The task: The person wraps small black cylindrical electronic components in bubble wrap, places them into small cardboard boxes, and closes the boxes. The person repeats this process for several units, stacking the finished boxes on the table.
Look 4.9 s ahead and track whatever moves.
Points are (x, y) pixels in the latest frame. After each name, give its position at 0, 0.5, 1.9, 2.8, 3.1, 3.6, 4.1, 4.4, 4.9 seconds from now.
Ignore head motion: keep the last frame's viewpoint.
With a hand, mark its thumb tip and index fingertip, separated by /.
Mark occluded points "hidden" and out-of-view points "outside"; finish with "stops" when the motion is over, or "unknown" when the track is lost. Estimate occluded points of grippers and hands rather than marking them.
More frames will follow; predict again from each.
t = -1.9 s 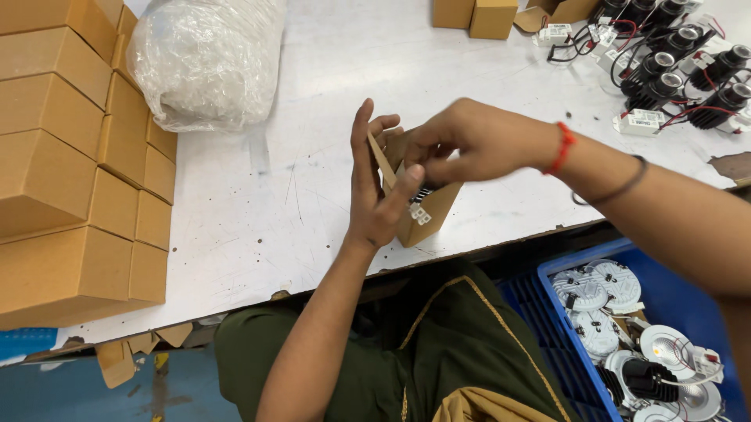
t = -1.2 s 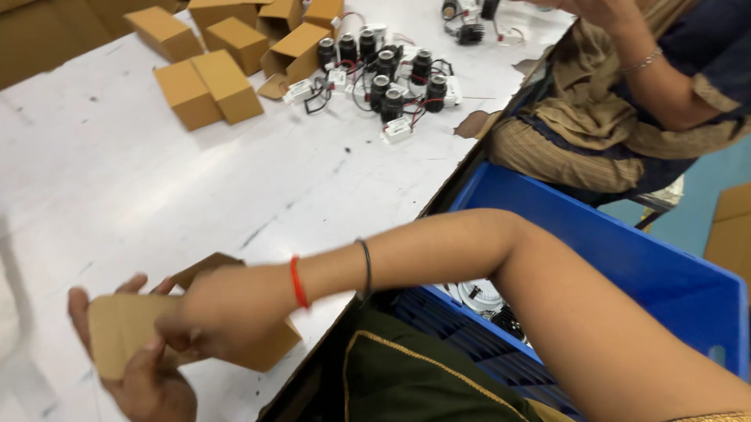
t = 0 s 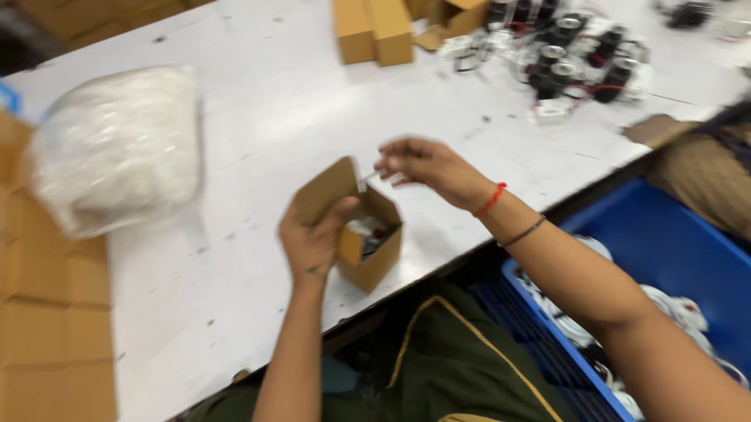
small brown cardboard box: (364, 237) (371, 241) (369, 237) (352, 232) outside outside outside outside outside
stack of brown cardboard boxes: (53, 316) (53, 316) (53, 316) (53, 316) (53, 316) (53, 316) outside outside outside
left hand: (354, 203)/(334, 189) (353, 216)/(327, 203) (395, 267)/(311, 207) (354, 265)/(269, 221) outside outside outside outside outside
right hand: (395, 170)/(380, 161) (379, 225)/(358, 202) (364, 254)/(338, 224) (380, 220)/(358, 193) (369, 207)/(369, 204) (362, 219)/(365, 215) (357, 215)/(360, 211) (354, 222)/(356, 218) (359, 230)/(360, 224)

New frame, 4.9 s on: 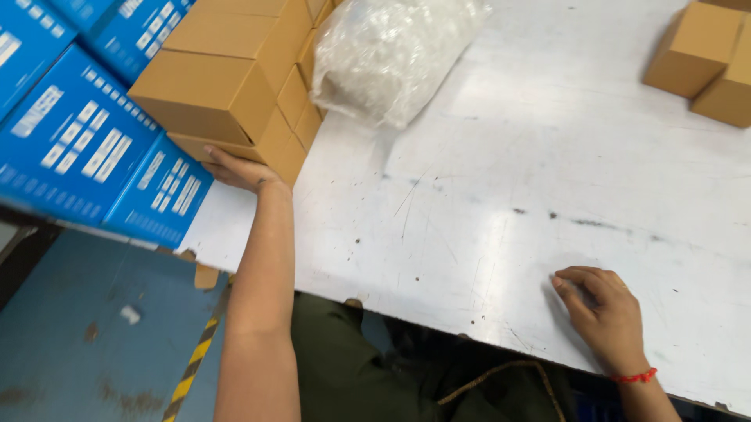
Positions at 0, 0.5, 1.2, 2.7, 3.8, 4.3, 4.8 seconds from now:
small brown cardboard box: (202, 96) (306, 92) stops
large clear bag of plastic wraps: (397, 56) (397, 56) (397, 56) (397, 56) (397, 56) (400, 50) (405, 70)
small clear plastic wrap: hidden hidden hidden (526, 299) (428, 227) hidden hidden
small clear plastic wrap: hidden hidden hidden (366, 251) (344, 169) (349, 121) (375, 88)
stack of brown cardboard boxes: (246, 82) (331, 49) stops
left hand: (201, 151)/(199, 158) (219, 162)/(220, 151) (375, 148)/(372, 138) (514, 268)/(504, 252) (354, 135)/(337, 123) (344, 104)/(339, 89) (386, 90)/(376, 69)
right hand: (559, 284)/(561, 277) (565, 292)/(568, 288) (562, 298)/(567, 293) (522, 281)/(530, 261) (420, 214)/(416, 203) (371, 117)/(390, 65) (398, 114)/(397, 93)

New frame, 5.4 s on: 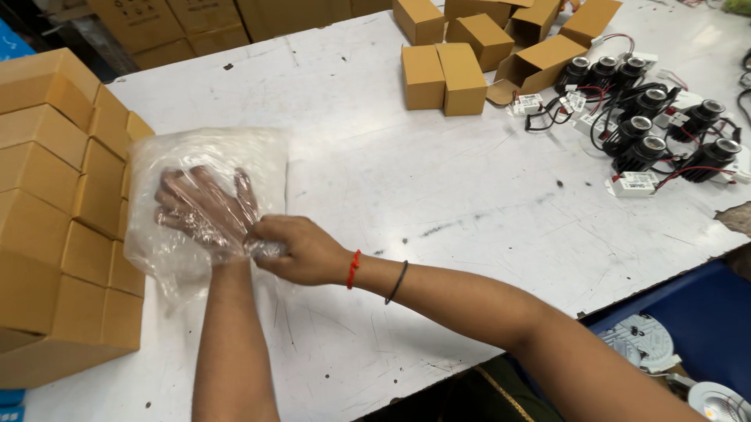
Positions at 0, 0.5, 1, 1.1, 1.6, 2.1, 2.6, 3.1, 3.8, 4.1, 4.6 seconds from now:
large clear bag of plastic wraps: (209, 209) (193, 198) (191, 178) (191, 178) (191, 178) (191, 178) (191, 178) (191, 178) (194, 175) (222, 184) (235, 180)
small clear plastic wrap: hidden (424, 262) (424, 280) (423, 285) (427, 288) (429, 331) (389, 331) (383, 353) hidden hidden hidden
small clear plastic wrap: hidden hidden hidden hidden (293, 266) (279, 260) (279, 260) (264, 264) (181, 256) hidden hidden
small clear plastic wrap: hidden hidden hidden hidden hidden (416, 285) (357, 262) (305, 269) (222, 258) hidden hidden
left hand: (231, 178)/(192, 172) (191, 180)/(145, 186) (254, 232)/(187, 219) (291, 257)/(232, 234) (304, 281)/(265, 254) (435, 308)/(404, 273) (353, 270)/(342, 272) (285, 277)/(279, 270) (202, 243)/(189, 240) (270, 206)/(262, 208) (306, 223)/(290, 219)
right hand: (255, 261)/(246, 244) (408, 239)/(413, 219) (436, 240)/(429, 226) (438, 238)/(427, 228) (437, 242)/(425, 239) (438, 264)/(426, 251) (400, 333)/(396, 295) (395, 341)/(397, 335) (224, 200)/(238, 179) (282, 227)/(284, 221) (317, 227)/(318, 216)

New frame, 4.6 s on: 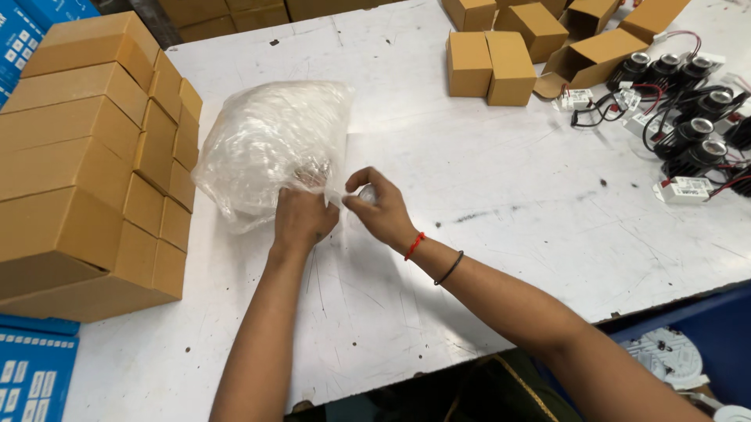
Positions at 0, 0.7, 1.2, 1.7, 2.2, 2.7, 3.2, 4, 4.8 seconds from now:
black cylindrical component with wired driver: (697, 161) (697, 161) (697, 161) (697, 161) (646, 198) (539, 223) (438, 272) (431, 252) (351, 261)
small clear plastic wrap: hidden (427, 269) (402, 283) (420, 276) (411, 278) (399, 274) (383, 259) (427, 244) (350, 251)
left hand: (338, 196)/(323, 191) (414, 254)/(401, 259) (444, 280)/(420, 260) (443, 278)/(437, 275) (423, 284)/(423, 272) (411, 263)/(414, 252) (412, 248)/(412, 248) (442, 267)/(433, 268) (377, 238)/(367, 239)
right hand: (351, 200)/(352, 190) (450, 258)/(448, 248) (451, 269)/(458, 267) (649, 172)/(672, 164) (625, 196)/(646, 186) (553, 215)/(516, 202) (443, 264)/(417, 254) (441, 253)/(422, 236) (440, 264)/(436, 247)

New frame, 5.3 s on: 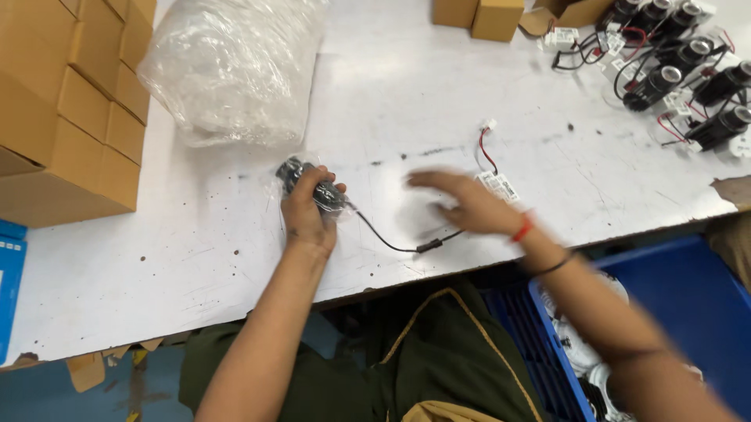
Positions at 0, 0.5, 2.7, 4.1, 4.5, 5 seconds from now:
small brown cardboard box: (498, 19) (498, 19) (498, 19) outside (500, 38) (400, 143)
black cylindrical component with wired driver: (312, 186) (401, 209) (341, 197) (593, 115) (591, 116) (586, 131)
small clear plastic wrap: (307, 184) (400, 204) hidden (581, 123) (580, 123) (576, 136)
left hand: (322, 169)/(323, 172) (435, 219)/(413, 202) unknown
right hand: (434, 209)/(405, 184) (467, 197)/(473, 164) (343, 226)/(357, 180) (602, 117)/(612, 99) (607, 119)/(608, 106) (590, 133)/(599, 116)

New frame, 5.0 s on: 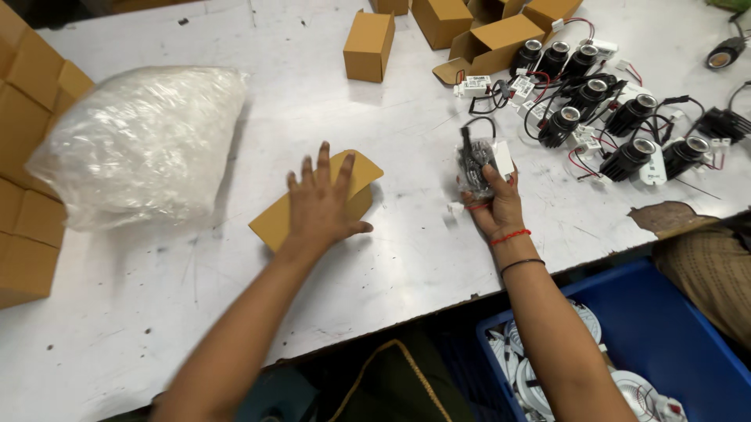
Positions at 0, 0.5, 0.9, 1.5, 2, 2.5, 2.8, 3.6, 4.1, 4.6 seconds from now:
small brown cardboard box: (317, 202) (313, 274) (243, 318) (245, 352) (229, 369) (228, 351) (239, 338) (238, 337) (258, 335) (243, 348)
black cylindrical component with wired driver: (480, 170) (466, 227) (345, 259) (261, 296) (283, 308) (278, 317) (270, 315) (291, 310) (291, 310) hidden
small clear plastic wrap: (475, 173) (462, 228) (342, 246) (257, 276) hidden hidden hidden hidden hidden hidden
left hand: (363, 231)/(350, 154) (346, 283)/(304, 185) (297, 293)/(239, 223) (254, 284)/(248, 236) (240, 279)/(269, 243) (244, 274)/(278, 248) (251, 265)/(278, 249) (260, 263)/(280, 255) (285, 264)/(281, 266) (265, 290)/(272, 290)
right hand: (483, 171)/(494, 152) (474, 228)/(477, 200) (344, 281)/(348, 248) (299, 316)/(242, 310) (313, 305)/(281, 302) (302, 302)/(306, 304) (319, 326)/(305, 307) (306, 294)/(291, 282) (317, 271)/(302, 252) (320, 296)/(305, 294)

